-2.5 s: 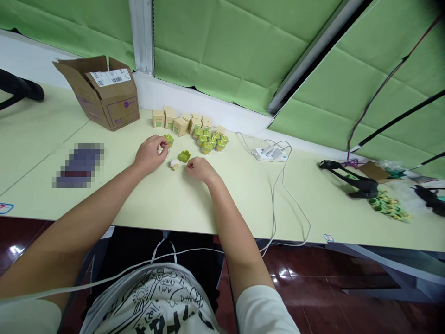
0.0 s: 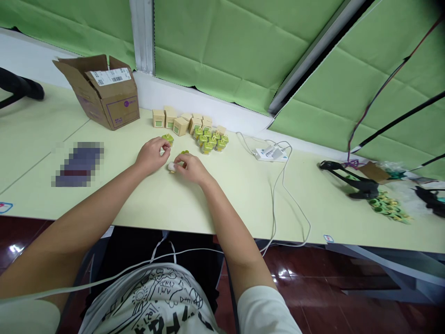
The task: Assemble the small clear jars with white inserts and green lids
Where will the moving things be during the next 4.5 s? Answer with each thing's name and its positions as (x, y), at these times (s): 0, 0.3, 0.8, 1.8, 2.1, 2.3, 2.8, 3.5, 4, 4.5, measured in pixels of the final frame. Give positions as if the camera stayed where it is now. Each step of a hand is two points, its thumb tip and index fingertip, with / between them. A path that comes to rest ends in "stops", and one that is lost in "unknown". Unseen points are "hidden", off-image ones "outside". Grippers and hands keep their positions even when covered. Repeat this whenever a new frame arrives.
white insert: (171, 167) (172, 169) (171, 174) (171, 181) (172, 180) (180, 162) (185, 158) (176, 163) stops
small gold lid knob: (173, 172) (173, 172) (173, 172) (173, 172) (173, 172) (173, 172) (172, 176) (173, 163) (174, 153) (175, 154)
left hand: (167, 149)/(169, 150) (168, 149)/(169, 150) (168, 149)/(170, 150) (168, 150)/(170, 151) (168, 150)/(170, 151) (171, 154)/(173, 154) (169, 177)/(176, 179) (169, 153)/(173, 151) (175, 154)/(175, 151) (180, 156)/(175, 151)
right hand: (176, 166)/(174, 165) (177, 170)/(175, 168) (178, 177)/(169, 172) (173, 186)/(170, 167) (175, 183)/(173, 178) (178, 168)/(179, 162) (183, 162)/(185, 157) (178, 167)/(176, 160) (177, 155)/(177, 154) (178, 153)/(179, 156)

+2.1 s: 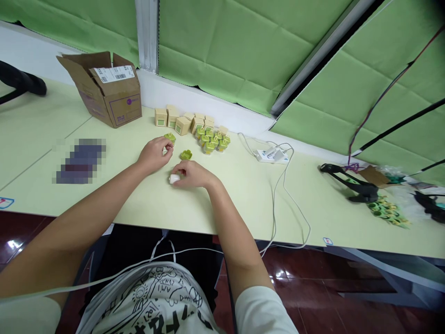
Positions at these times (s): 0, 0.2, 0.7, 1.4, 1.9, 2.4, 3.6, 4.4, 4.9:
white insert: (174, 179) (181, 162) (187, 157) (178, 162) stops
green lid: (186, 155) (186, 155) (186, 155) (186, 155) (186, 155) hidden (185, 154) (176, 147) (175, 146)
small gold lid knob: hidden (175, 175) (175, 175) (176, 162) (178, 152) (178, 153) hidden (180, 154) (181, 153)
left hand: (170, 149)/(172, 150) (173, 154)/(175, 153) (171, 176)/(178, 178) (171, 152)/(175, 150) (177, 153)/(177, 151) (182, 156)/(177, 150) (175, 152)/(171, 147) (175, 157)/(180, 141) (174, 154)/(179, 140)
right hand: (176, 183)/(174, 177) (180, 168)/(180, 162) (185, 161)/(187, 156) (180, 167)/(178, 159) (179, 154)/(179, 154) (180, 152)/(181, 155) (185, 156)/(184, 154) (181, 155)/(177, 154) (181, 152)/(181, 152)

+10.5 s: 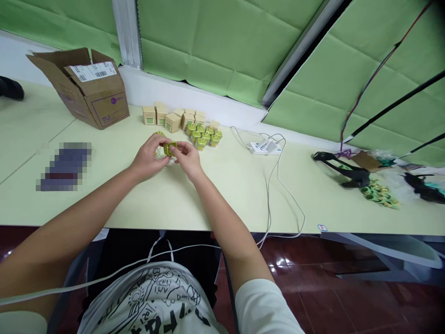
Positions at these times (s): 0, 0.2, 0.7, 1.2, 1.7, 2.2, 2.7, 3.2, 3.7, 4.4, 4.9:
green lid: (169, 148) (170, 148) (172, 150) (174, 152) (174, 151) (174, 151) (175, 152) (175, 153) (171, 144) (169, 145) (180, 140)
small gold lid knob: hidden hidden hidden hidden hidden hidden hidden hidden hidden (174, 147) (185, 143)
right hand: (168, 145)/(173, 145) (168, 146)/(170, 145) (167, 150)/(173, 149) (171, 152)/(175, 151) (170, 151)/(175, 151) (167, 150)/(177, 153) (172, 150)/(177, 152) (174, 151)/(177, 152) (173, 147)/(173, 148) (171, 144)/(173, 149) (182, 139)/(182, 145)

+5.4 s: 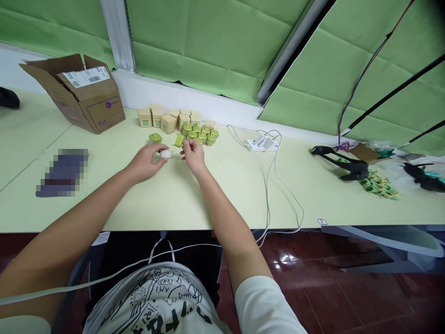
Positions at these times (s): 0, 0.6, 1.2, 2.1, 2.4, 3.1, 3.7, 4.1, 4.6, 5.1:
white insert: (165, 154) (160, 143) (161, 146) (161, 146) (161, 146) (166, 153) (170, 149) stops
green lid: (179, 141) (172, 145) (170, 147) (168, 150) (169, 150) (168, 155) (170, 148) stops
small gold lid knob: (179, 145) (177, 148) (175, 150) (172, 153) hidden hidden hidden hidden hidden hidden
left hand: (168, 159)/(168, 151) (163, 147)/(158, 139) (165, 149)/(163, 140) (168, 151)/(164, 141) (169, 151)/(162, 142) (169, 157)/(173, 151) (169, 156)/(169, 145) (167, 153)/(168, 145) (166, 151)/(166, 147) (165, 152)/(164, 148)
right hand: (182, 140)/(183, 145) (175, 145)/(177, 148) (172, 146)/(175, 149) (170, 153)/(172, 154) (173, 155)/(171, 153) (167, 153)/(167, 151) (167, 147)/(169, 146) (167, 146)/(168, 145) stops

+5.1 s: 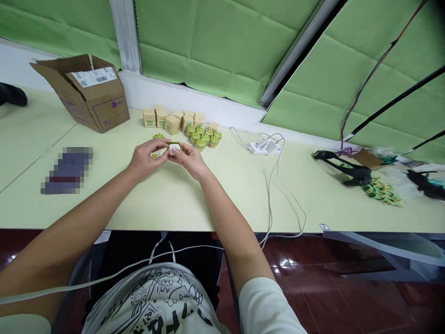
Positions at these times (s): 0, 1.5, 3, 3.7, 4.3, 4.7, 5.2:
white insert: (175, 148) (173, 148) (166, 143) hidden hidden hidden hidden
green lid: (175, 147) (173, 148) (172, 146) (180, 148) (172, 154) stops
small clear jar: hidden (158, 153) (158, 153) (154, 150) (166, 161) stops
left hand: (169, 152)/(168, 149) (169, 157)/(172, 140) (171, 151)/(165, 136) (157, 153)/(154, 142) (171, 168)/(171, 152) stops
right hand: (172, 148)/(169, 145) (169, 155)/(169, 147) (172, 152)/(171, 150) (184, 142)/(185, 146) (173, 148)/(173, 151) (171, 151)/(172, 154) (173, 153)/(172, 156)

